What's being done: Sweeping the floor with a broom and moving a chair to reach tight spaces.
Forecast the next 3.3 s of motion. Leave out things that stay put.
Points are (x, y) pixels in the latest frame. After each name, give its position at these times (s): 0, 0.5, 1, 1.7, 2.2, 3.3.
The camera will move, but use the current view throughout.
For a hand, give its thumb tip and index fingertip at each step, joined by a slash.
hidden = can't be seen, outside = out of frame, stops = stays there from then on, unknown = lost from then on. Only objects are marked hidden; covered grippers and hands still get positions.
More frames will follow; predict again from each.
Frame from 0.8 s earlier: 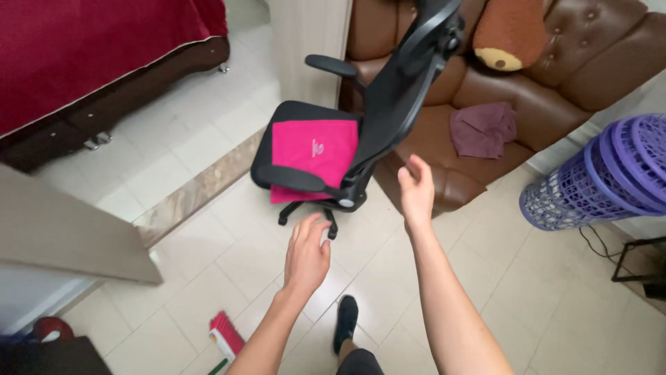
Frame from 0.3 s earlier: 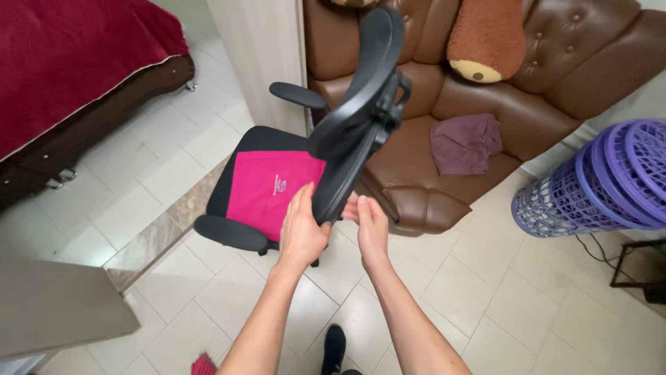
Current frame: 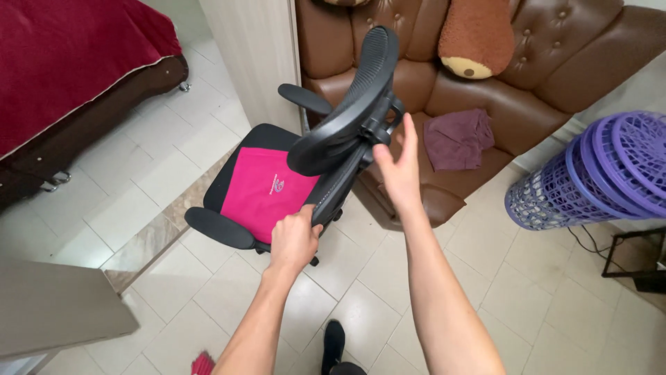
black office chair with pink seat cloth: (317, 172) (330, 313) outside outside outside outside
left hand: (320, 227)/(312, 207) outside outside outside outside outside
right hand: (390, 147)/(413, 123) (410, 314)/(457, 272) outside outside outside outside

